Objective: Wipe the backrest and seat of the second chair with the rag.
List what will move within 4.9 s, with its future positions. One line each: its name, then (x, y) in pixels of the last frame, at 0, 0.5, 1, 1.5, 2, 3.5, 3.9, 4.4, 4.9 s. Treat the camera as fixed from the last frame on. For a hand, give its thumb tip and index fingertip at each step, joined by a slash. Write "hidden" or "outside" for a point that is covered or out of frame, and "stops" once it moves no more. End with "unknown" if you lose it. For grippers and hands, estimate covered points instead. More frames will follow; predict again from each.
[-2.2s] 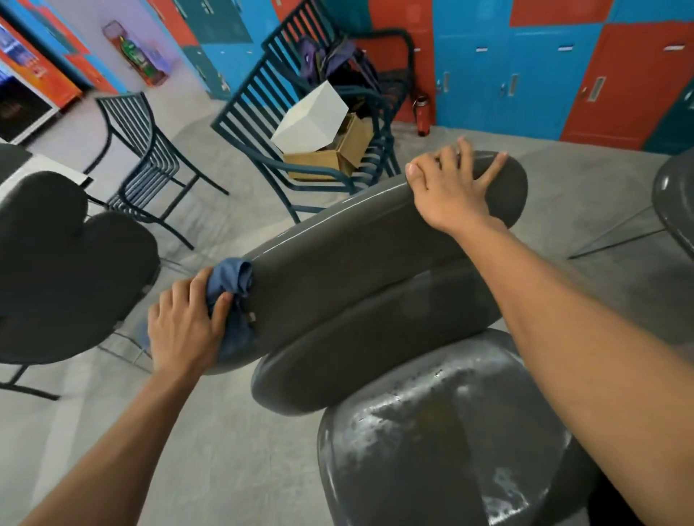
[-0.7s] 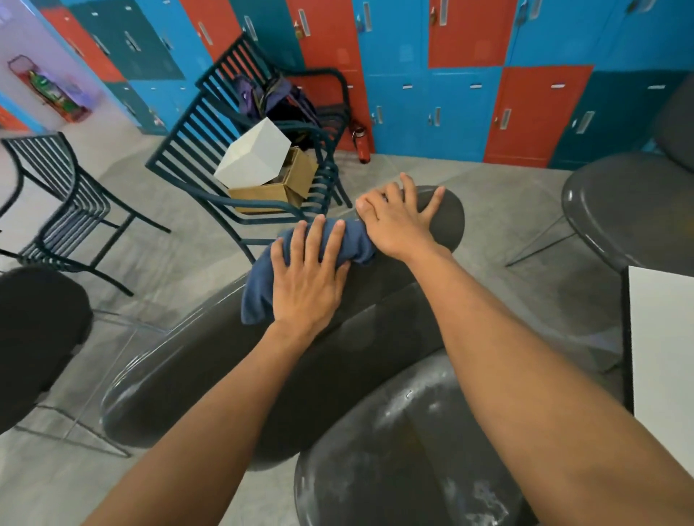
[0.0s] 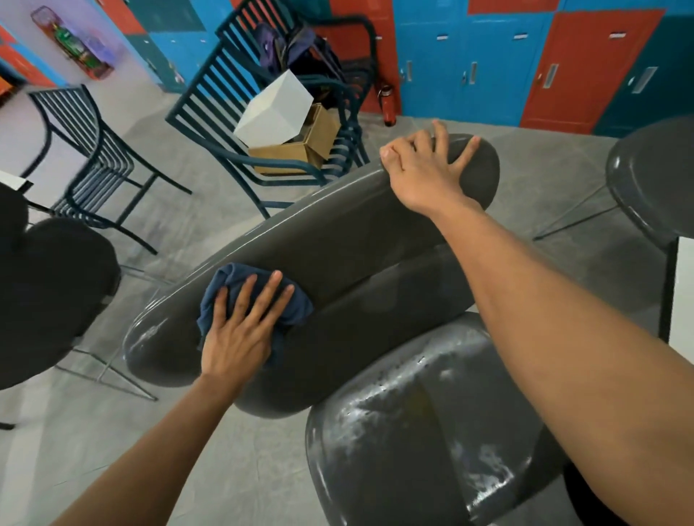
blue cloth rag: (252, 302) (328, 272) (220, 303) (249, 335) (214, 298) (382, 180) (446, 160) (445, 158) (457, 221)
left hand: (262, 327)/(282, 283) (334, 301)/(365, 266) (230, 308)/(240, 260) (256, 357)/(286, 328) (232, 308)/(249, 261) (314, 173)/(312, 205) (317, 171)/(312, 200) stops
right hand: (390, 148)/(389, 158) (393, 148)/(391, 157) (392, 149)/(393, 157) (393, 148)/(392, 157) (388, 165)/(388, 155) (349, 180)/(352, 171) (450, 137)/(451, 133) (456, 137)/(471, 127) (483, 206)/(493, 201)

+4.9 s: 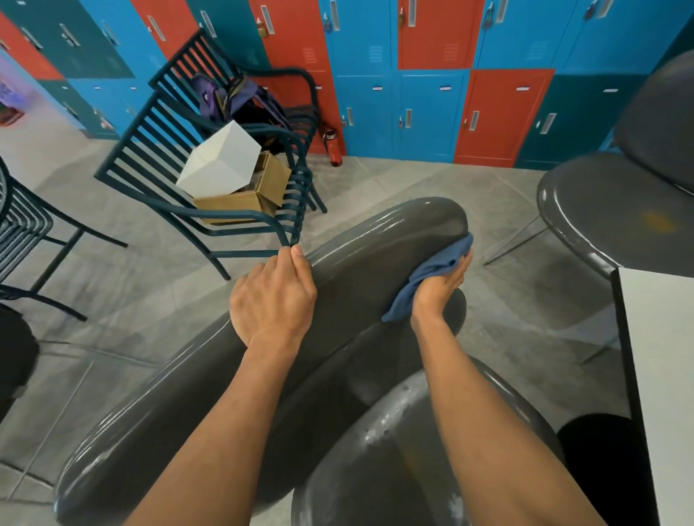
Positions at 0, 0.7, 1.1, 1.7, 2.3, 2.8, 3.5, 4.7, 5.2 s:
blue cloth rag: (430, 273) (401, 295) (383, 263) (378, 275) (364, 300) (374, 370) (362, 504) outside outside
left hand: (292, 247)/(291, 280) (293, 249)/(293, 279) (293, 250)/(292, 277) (291, 250)/(290, 277) (289, 248)/(289, 276) (300, 256)/(297, 267) (337, 512)/(335, 462) outside outside
right hand: (455, 259)/(461, 252) (395, 292)/(423, 285) (352, 268)/(395, 253) (348, 282)/(386, 266) (348, 295)/(377, 289) (373, 354)/(382, 325) (355, 505)/(365, 462) outside outside

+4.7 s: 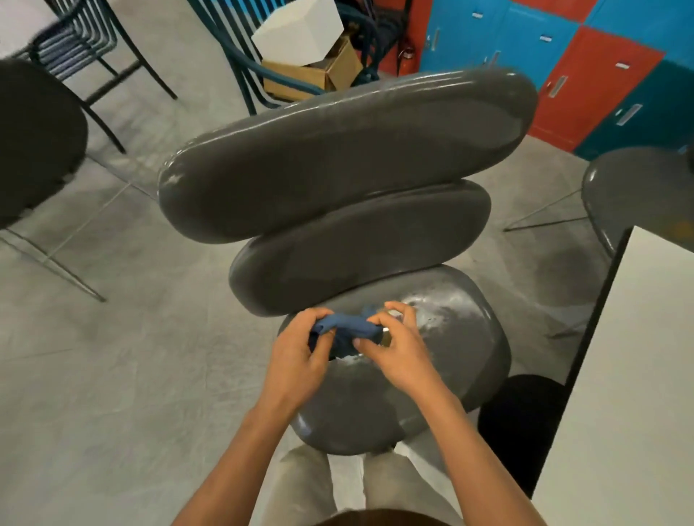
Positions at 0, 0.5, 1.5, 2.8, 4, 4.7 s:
blue cloth rag: (346, 333) (325, 340) (279, 246) (314, 290) (366, 223) (427, 209)
left hand: (329, 331)/(335, 318) (294, 349)/(291, 332) (297, 262)/(289, 242) (302, 299)/(324, 287) (367, 228)/(380, 205) (428, 221)/(447, 195)
right hand: (356, 344)/(363, 331) (338, 352)/(341, 339) (310, 238)/(312, 225) (368, 255)/(385, 226) (393, 264)/(407, 245) (413, 257)/(429, 240)

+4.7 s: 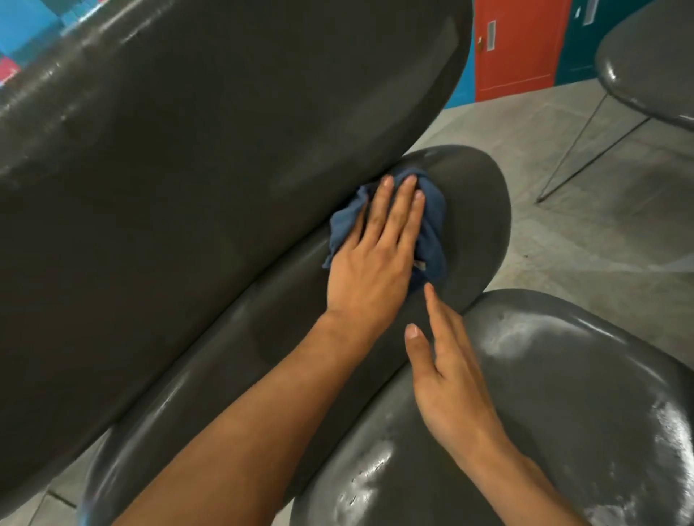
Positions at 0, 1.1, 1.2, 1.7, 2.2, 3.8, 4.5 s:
blue cloth rag: (390, 228) (417, 230) (419, 229) (466, 286) (440, 260) (401, 374) (373, 381)
left hand: (405, 246)/(406, 186) (279, 342)/(292, 318) (278, 339)/(291, 316) (285, 336)/(295, 317) (286, 336)/(298, 318) (280, 342)/(303, 319) (296, 362)/(311, 325)
right hand: (411, 325)/(424, 278) (386, 213)/(434, 193) (398, 205)/(447, 185) (450, 294)/(485, 256) (402, 257)/(438, 230) (357, 372)/(368, 358) (368, 355)/(371, 354)

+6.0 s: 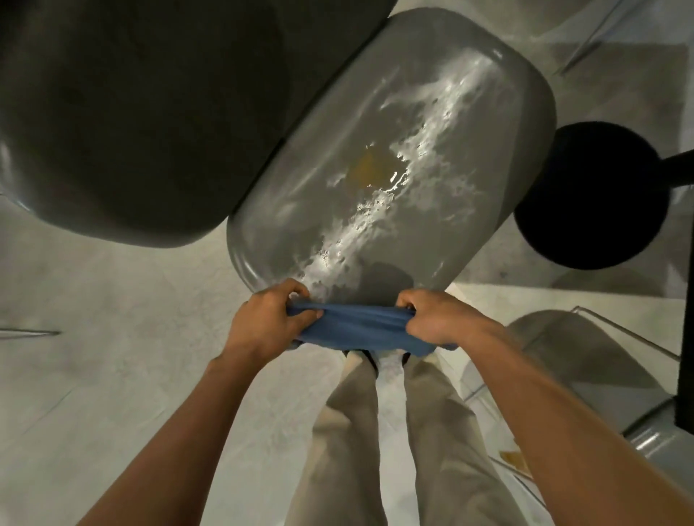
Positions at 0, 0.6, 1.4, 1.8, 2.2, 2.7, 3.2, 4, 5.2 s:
blue cloth rag: (363, 328) (353, 288) (367, 279) (297, 245) (354, 238) (316, 259) (336, 160) (423, 140) (416, 170)
left hand: (316, 307)/(307, 300) (349, 291)/(336, 271) (394, 296)/(391, 262) (302, 239)/(298, 214) (380, 246)/(379, 217) (317, 253)/(315, 227) (350, 151)/(358, 124) (442, 172)/(462, 155) (420, 189)/(442, 175)
right hand: (421, 318)/(399, 316) (414, 253)/(408, 237) (426, 231)/(440, 200) (398, 253)/(439, 202) (403, 253)/(439, 203) (396, 246)/(441, 199) (364, 220)/(440, 201) (368, 215)/(443, 198) (406, 243)/(474, 223)

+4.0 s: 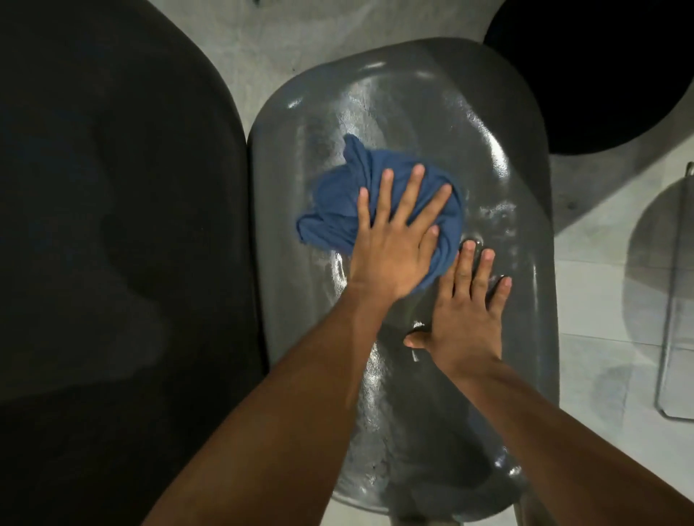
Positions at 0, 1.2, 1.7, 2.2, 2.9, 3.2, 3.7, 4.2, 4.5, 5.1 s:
blue cloth rag: (382, 212) (402, 246) (407, 145) (466, 271) (482, 243) (427, 320) (427, 249) (348, 300) (336, 182) (367, 135)
left hand: (432, 227)/(435, 187) (426, 260)/(433, 224) (465, 128)/(453, 83) (522, 289)/(526, 251) (547, 253)/(539, 214) (442, 325)/(436, 288) (486, 251)/(480, 209) (357, 288)/(352, 253) (358, 146)/(339, 109) (368, 126)/(365, 83)
right hand: (398, 332)/(458, 249) (466, 330)/(522, 251) (467, 325)/(533, 247) (497, 356)/(551, 299) (537, 380)/(548, 327) (516, 384)/(555, 324) (518, 362)/(548, 318) (452, 284)/(501, 203) stops

